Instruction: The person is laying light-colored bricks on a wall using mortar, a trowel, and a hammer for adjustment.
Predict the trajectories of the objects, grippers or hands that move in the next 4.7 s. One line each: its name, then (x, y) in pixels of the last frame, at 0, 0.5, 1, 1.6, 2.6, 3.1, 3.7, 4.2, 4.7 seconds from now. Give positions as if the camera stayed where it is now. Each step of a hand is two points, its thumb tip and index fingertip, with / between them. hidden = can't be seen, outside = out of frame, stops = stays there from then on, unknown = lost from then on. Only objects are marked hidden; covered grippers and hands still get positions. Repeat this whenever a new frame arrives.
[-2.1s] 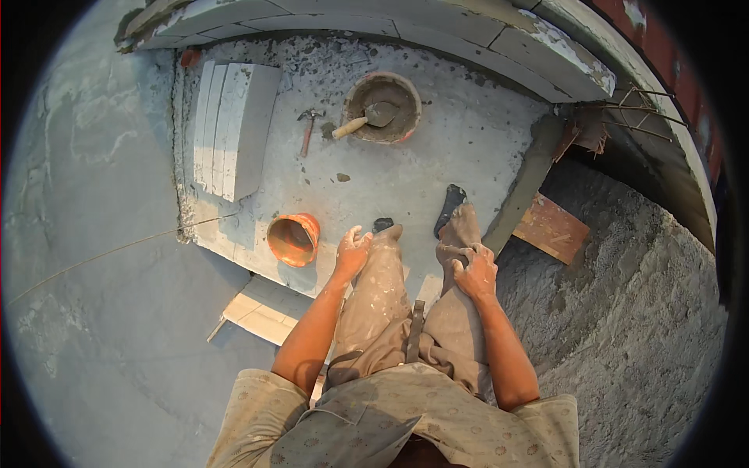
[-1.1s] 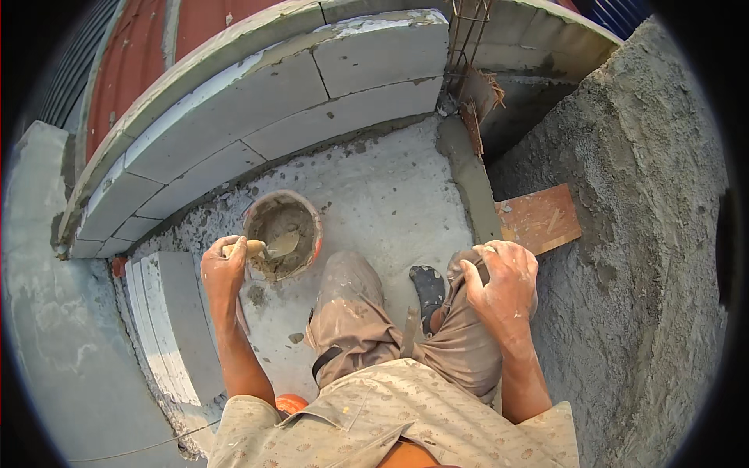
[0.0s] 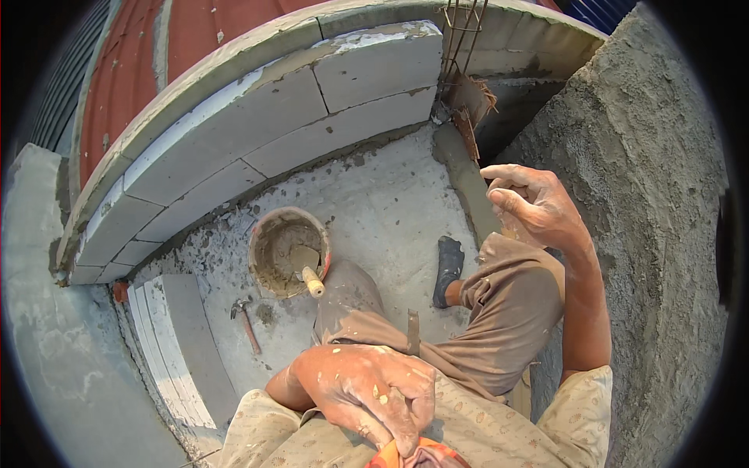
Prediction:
long thin tie wire: hidden hidden hidden (441, 149) (445, 150) (468, 174) (416, 140) (437, 144) (436, 226)
left hand: (381, 449)/(418, 448) (432, 131)/(428, 137) (447, 140)/(449, 138) (439, 139)/(440, 142) (446, 144)/(449, 147) (464, 163)/(469, 170) (415, 140)/(420, 141) (442, 158)/(446, 161) (425, 271)/(427, 273)
right hand: (492, 197)/(486, 179) (450, 143)/(455, 138) (447, 140)/(443, 136) (458, 131)/(453, 131) (461, 126)/(458, 126) (479, 141)/(474, 142) (523, 98)/(521, 94) (521, 70)/(521, 62) (484, 120)/(492, 105)

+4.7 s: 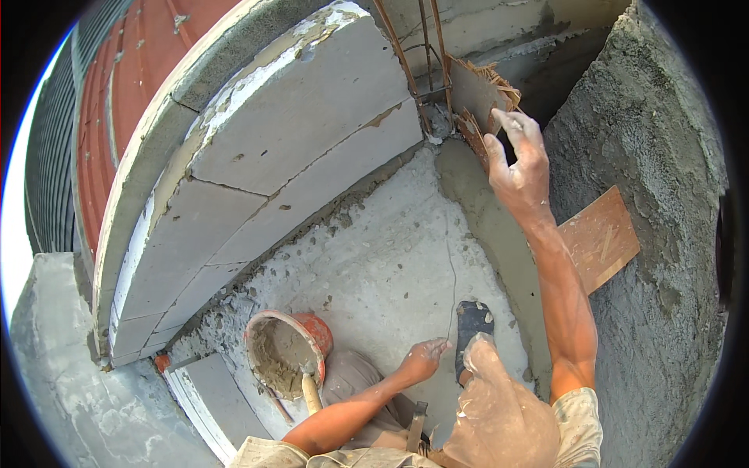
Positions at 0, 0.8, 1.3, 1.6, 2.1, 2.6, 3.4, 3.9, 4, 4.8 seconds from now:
trowel with wooden handle: (308, 381) (308, 381) (308, 381) (308, 381) (308, 381) (308, 381) (307, 373) (300, 362) (302, 348) (333, 347)
orange bucket of mortar: (287, 352) (287, 352) (287, 352) (287, 352) (287, 352) (287, 352) (301, 323) (307, 307) (307, 318) (316, 318)
long thin tie wire: (452, 281) (370, 345) (222, 412) (238, 404) stops
left hand: (441, 345)/(445, 344) (276, 409)/(281, 399) (259, 447)/(259, 443) (260, 442)/(260, 435) unknown
right hand: (489, 143)/(497, 114) (395, 287)/(396, 289) (324, 413)/(318, 382) (374, 393)/(355, 375) (559, 375)/(559, 348) (548, 364)/(552, 335) (311, 366)/(323, 347) (347, 348)/(348, 333) (350, 336)/(349, 321) (396, 342)/(378, 322)

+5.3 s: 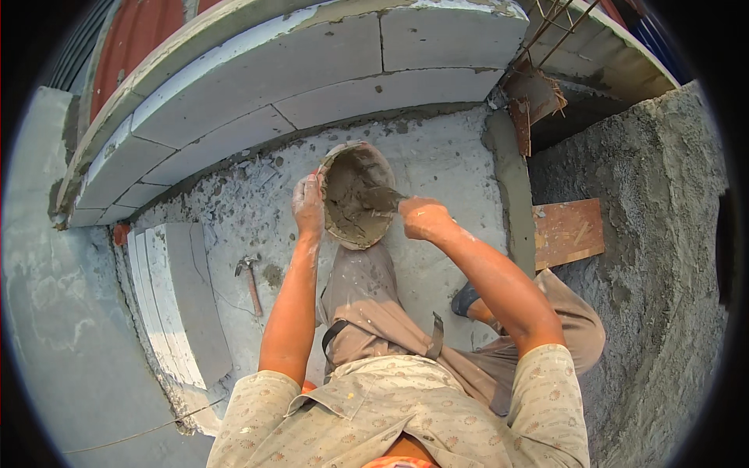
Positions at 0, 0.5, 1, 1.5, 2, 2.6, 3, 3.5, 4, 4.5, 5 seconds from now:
trowel with wooden handle: (392, 202) (397, 220) (415, 211) (399, 195) (399, 195) (399, 195) (399, 195) hidden hidden hidden hidden
orange bucket of mortar: (356, 194) (352, 187) (347, 185) (307, 195) (261, 221) (267, 222) (264, 229) (321, 168) stops
small plywood piece: (521, 126) (521, 126) (521, 126) (521, 126) (514, 121) (515, 116) (512, 117) (514, 125) (509, 122) (506, 120) (502, 125)
left hand: (310, 177)/(319, 176) (306, 165)/(316, 168) (299, 163)/(309, 174) (254, 188)/(269, 183) (231, 221)/(247, 219) (239, 222)/(255, 217) (231, 226)/(247, 224) (496, 138)/(482, 142) (512, 139)/(500, 145) (513, 139)/(502, 144) (503, 136)/(491, 141)
right hand: (416, 221)/(414, 217) (408, 238)/(408, 244) (415, 231)/(411, 234) (499, 177)/(495, 173) (515, 145)/(515, 149) (515, 140)/(515, 147) (512, 141)/(514, 148) (514, 151)/(515, 157) (509, 159)/(506, 160) (504, 159)/(501, 161) (505, 169)/(513, 159)

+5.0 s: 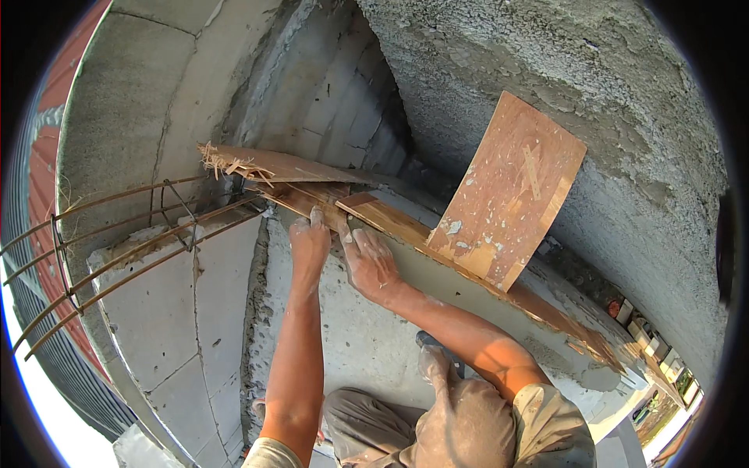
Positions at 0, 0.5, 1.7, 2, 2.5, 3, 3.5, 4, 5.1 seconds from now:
small plywood piece: (302, 201) (304, 197) (302, 187) (299, 186) (292, 187) (299, 184) (298, 184) (297, 185) (278, 177)
left hand: (316, 209)/(320, 223) (316, 199)/(319, 211) (274, 162)/(278, 176) (280, 174)/(284, 181) (283, 182)/(285, 188) (287, 179)/(290, 182) (281, 181)/(282, 184) (310, 192)/(311, 205) (307, 190)/(318, 200)
right hand: (353, 253)/(349, 228) (350, 201)/(344, 188) (321, 213)/(317, 197) (314, 202)/(312, 195) (313, 209)/(312, 205) (314, 201)/(316, 197) (313, 202)/(313, 200) (342, 214)/(341, 207) (341, 216)/(341, 212)

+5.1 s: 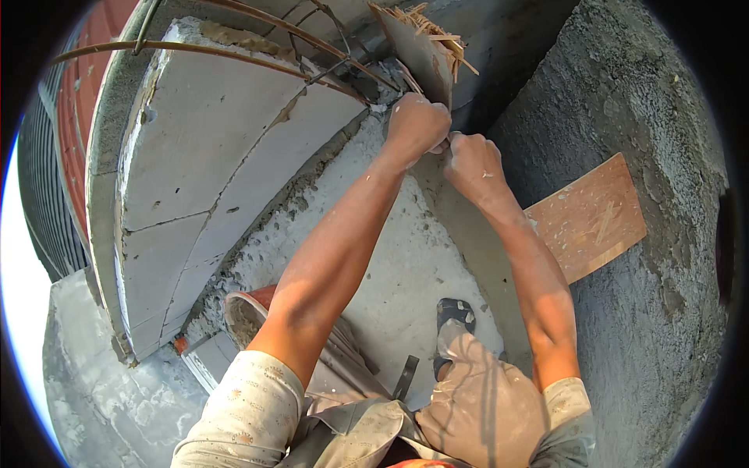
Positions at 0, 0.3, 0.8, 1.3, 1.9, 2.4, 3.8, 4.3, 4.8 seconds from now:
small plywood piece: (419, 96) (421, 114) (419, 102) (424, 130) (433, 122) (428, 131) (452, 145) (441, 134) (521, 68)
left hand: (445, 123)/(445, 138) (444, 125)/(441, 144) (443, 133)/(438, 146) (461, 144)/(446, 167) (477, 163)/(479, 175) (474, 162)/(461, 168) (436, 101)/(430, 105) (432, 92)/(430, 100) (442, 10)/(427, 5)
right hand: (453, 165)/(454, 161) (454, 170)/(452, 169) (457, 168)/(457, 167) (450, 113)/(448, 86) (409, 80)/(406, 85) (451, 118)/(436, 91) (462, 155)/(462, 151) (457, 144)/(455, 139) (478, 93)/(467, 79)

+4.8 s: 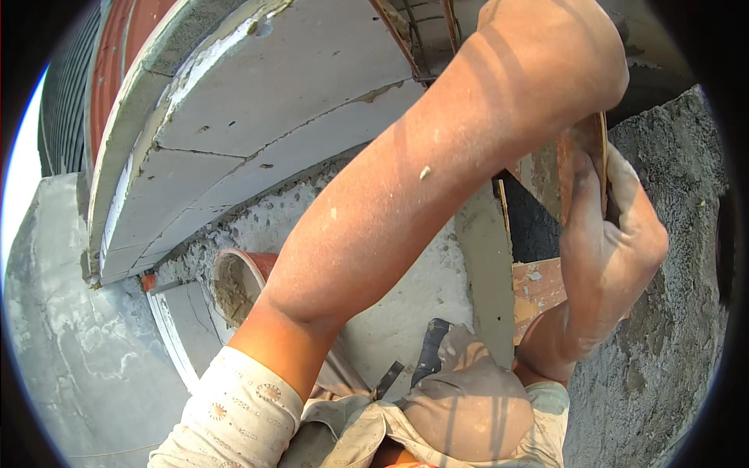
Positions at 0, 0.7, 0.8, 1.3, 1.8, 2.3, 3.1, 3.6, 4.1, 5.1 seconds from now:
trowel with wooden handle: (252, 318) (252, 318) (252, 318) (252, 318) (252, 318) (260, 298) (265, 355) (297, 317) (274, 338) (388, 304)
orange bucket of mortar: (240, 284) (240, 284) (240, 284) (240, 284) (240, 284) (237, 294) (245, 311) (242, 318) (242, 321) (245, 294)
small plywood piece: (591, 146) (164, 396) (157, 381) (180, 367) stops
left hand: (555, 76)/(544, 65) (165, 343)/(177, 334) (163, 357)/(171, 344) (197, 364)/(200, 356) (226, 300)/(239, 296) (227, 278)/(240, 273) (229, 270)/(247, 258) (230, 273)/(247, 260) (231, 273)/(249, 261) (225, 249)/(242, 242)
right hand: (569, 158)/(565, 145) (372, 453)/(366, 437) (364, 455)/(360, 439) (376, 448)/(389, 433) (273, 357)/(282, 332) (281, 309)/(284, 298) (298, 357)/(286, 346) (331, 331)/(327, 314) (292, 352)/(300, 341) (419, 331)/(416, 307)

